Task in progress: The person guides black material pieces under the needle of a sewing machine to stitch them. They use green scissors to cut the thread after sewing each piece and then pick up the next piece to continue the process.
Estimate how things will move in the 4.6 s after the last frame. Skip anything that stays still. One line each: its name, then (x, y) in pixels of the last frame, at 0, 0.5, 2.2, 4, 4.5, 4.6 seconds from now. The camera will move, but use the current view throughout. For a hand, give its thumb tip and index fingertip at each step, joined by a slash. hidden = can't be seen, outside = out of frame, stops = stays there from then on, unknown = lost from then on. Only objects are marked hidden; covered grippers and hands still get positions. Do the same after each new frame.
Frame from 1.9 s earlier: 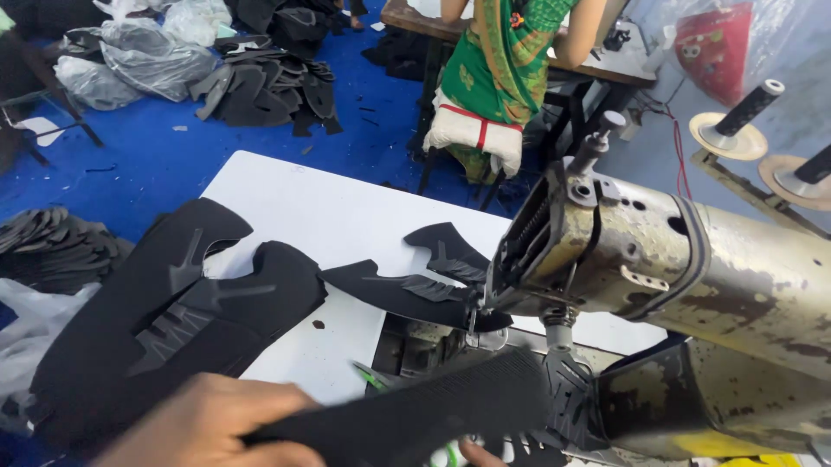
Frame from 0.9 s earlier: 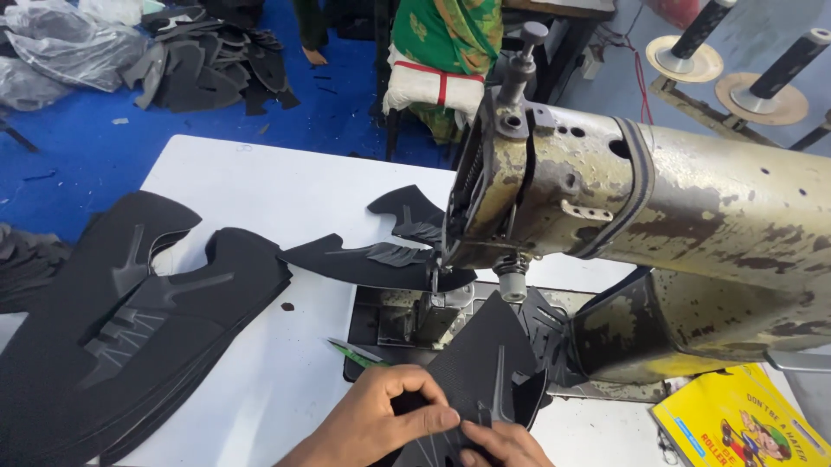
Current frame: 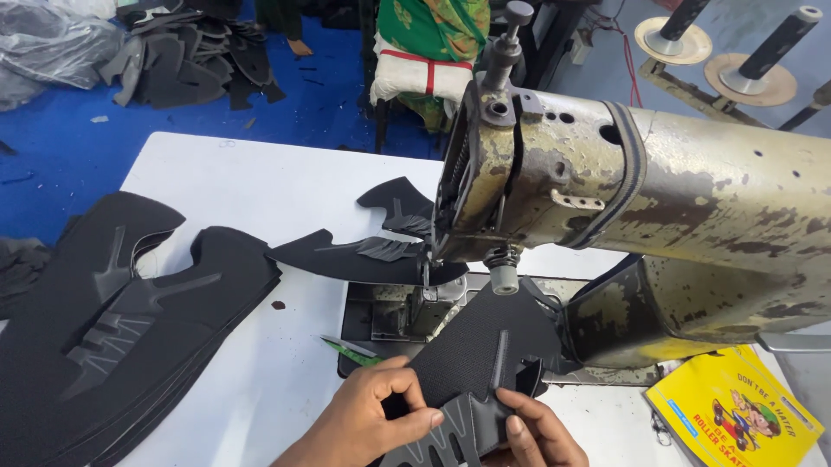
black shoe upper with grey overlay: (470, 380) (468, 377) (451, 377) (436, 385) stops
left hand: (437, 420)/(405, 424) (436, 415)/(401, 421) (418, 426)/(432, 377) (419, 425)/(428, 387) stops
right hand: (513, 413)/(505, 394) (493, 427)/(492, 402) unknown

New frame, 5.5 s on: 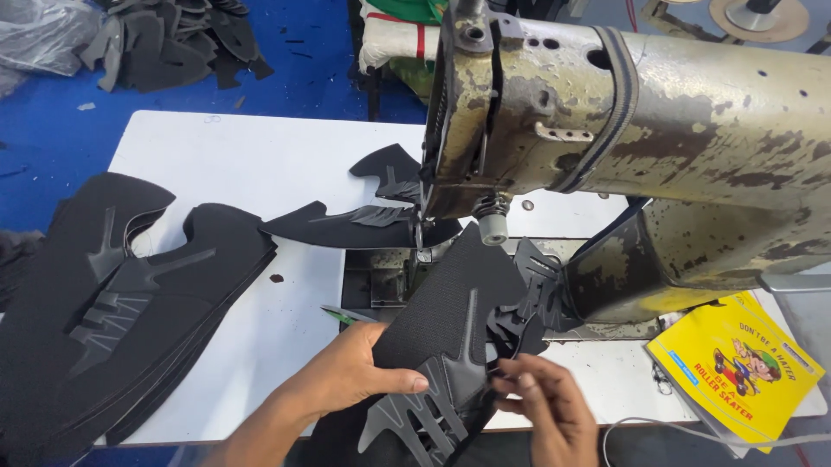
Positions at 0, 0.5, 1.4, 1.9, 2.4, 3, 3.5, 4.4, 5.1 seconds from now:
black shoe upper with grey overlay: (435, 353) (441, 356) (495, 339) (472, 353) stops
left hand: (421, 386)/(431, 351) (428, 389)/(438, 359) (447, 405)/(459, 371) (441, 406)/(458, 360) (443, 410)/(445, 378) (441, 404)/(444, 380) (443, 406)/(444, 376) (443, 402)/(447, 380) (446, 399)/(443, 382)
right hand: (525, 381)/(517, 364) (509, 393)/(501, 373) unknown

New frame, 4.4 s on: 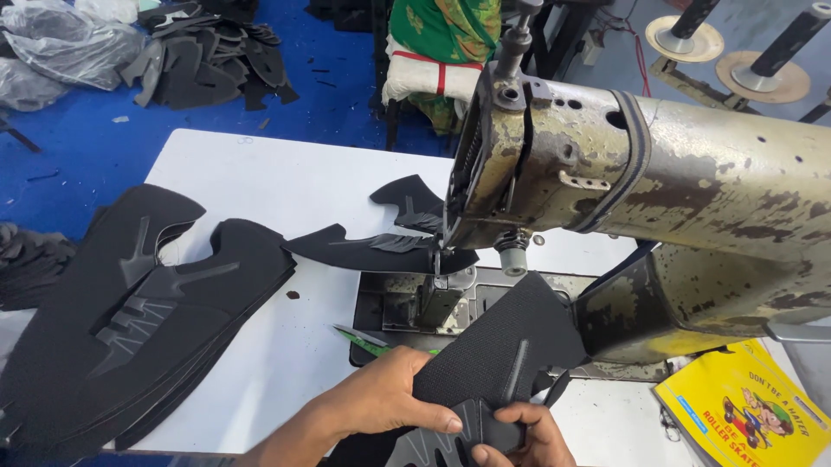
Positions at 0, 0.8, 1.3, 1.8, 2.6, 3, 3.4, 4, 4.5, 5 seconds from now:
black shoe upper with grey overlay: (478, 379) (479, 376) (473, 367) (414, 357) (386, 328) (384, 318) (393, 330) stops
left hand: (450, 425)/(453, 403) (452, 422)/(449, 405) (444, 397)/(439, 391) (410, 338)/(406, 337) (409, 287)/(408, 288) (410, 273)/(418, 271) (407, 302)/(397, 227) (410, 297)/(396, 230) (402, 292)/(396, 234) (401, 293)/(394, 234)

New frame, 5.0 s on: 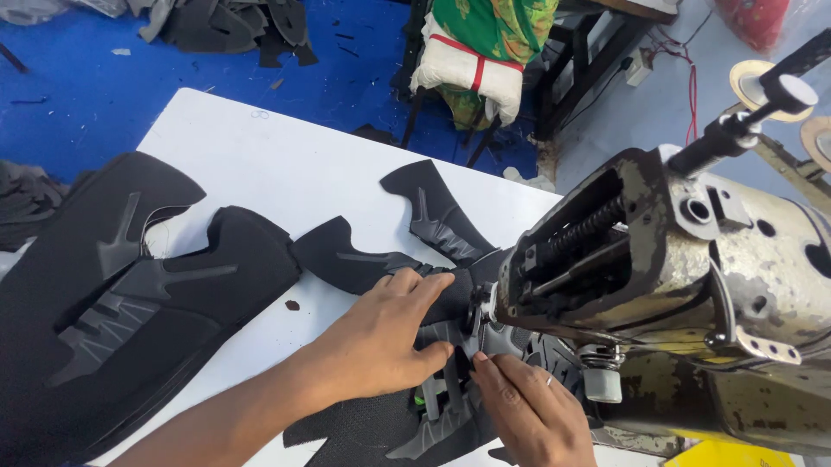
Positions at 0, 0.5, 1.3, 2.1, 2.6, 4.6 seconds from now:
black shoe upper with grey overlay: (428, 393) (431, 394) (431, 386) (426, 391) (429, 389) (431, 360)
left hand: (445, 356)/(442, 276) (459, 356)/(447, 274) (467, 354)/(440, 278) (461, 369)/(442, 282) (464, 368)/(442, 283) (439, 318)/(445, 294)
right hand: (480, 382)/(481, 359) (486, 380)/(480, 358) (489, 389)/(483, 367) (491, 383)/(494, 354) (487, 381)/(497, 349) (491, 418)/(497, 413)

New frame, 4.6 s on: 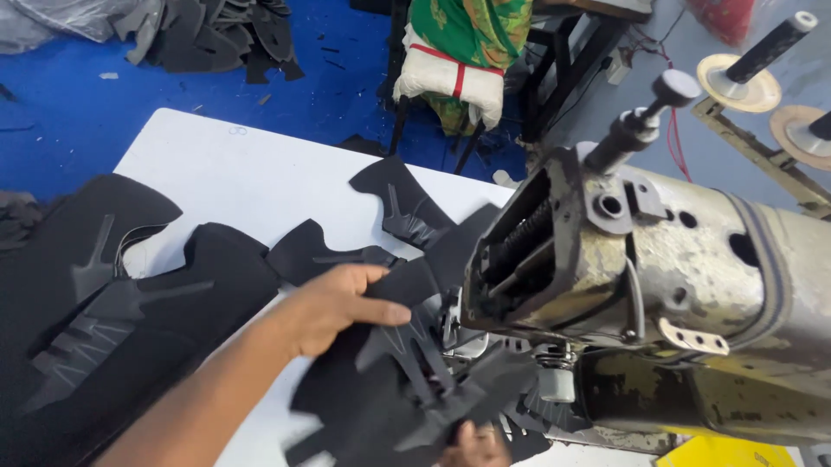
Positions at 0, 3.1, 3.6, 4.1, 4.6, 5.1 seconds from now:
black shoe upper with grey overlay: (409, 363) (417, 363) (413, 361) (470, 372) (433, 369) (419, 348)
black shoe upper with grey overlay: (370, 244) (320, 298) (294, 179) (309, 164) stops
left hand: (403, 321)/(414, 297) (347, 362)/(349, 260) (289, 213)/(221, 138) (432, 310)/(430, 243) (433, 346)/(408, 276) (425, 307)/(437, 245)

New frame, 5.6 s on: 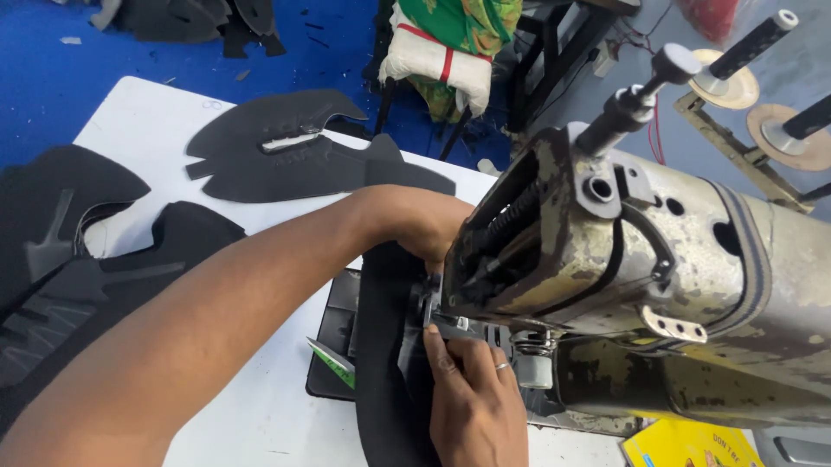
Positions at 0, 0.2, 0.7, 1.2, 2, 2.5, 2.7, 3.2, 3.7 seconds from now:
black shoe upper with grey overlay: (405, 335) (399, 341) (426, 340) (395, 353) (388, 372) (383, 367) stops
left hand: (436, 276)/(459, 268) (439, 273)/(458, 264) (392, 314)/(368, 247) (397, 338)/(402, 267) (400, 342)/(403, 278) (398, 314)/(383, 303) (400, 319)/(383, 305) (400, 328)/(383, 305) (415, 333)/(383, 302)
right hand: (443, 374)/(430, 329) (445, 374)/(428, 332) (494, 336)/(497, 331) (440, 368)/(434, 351) (426, 368)/(427, 347) (426, 364)/(425, 333) (431, 351)/(431, 334) (433, 349)/(429, 336) (440, 369)/(428, 338)

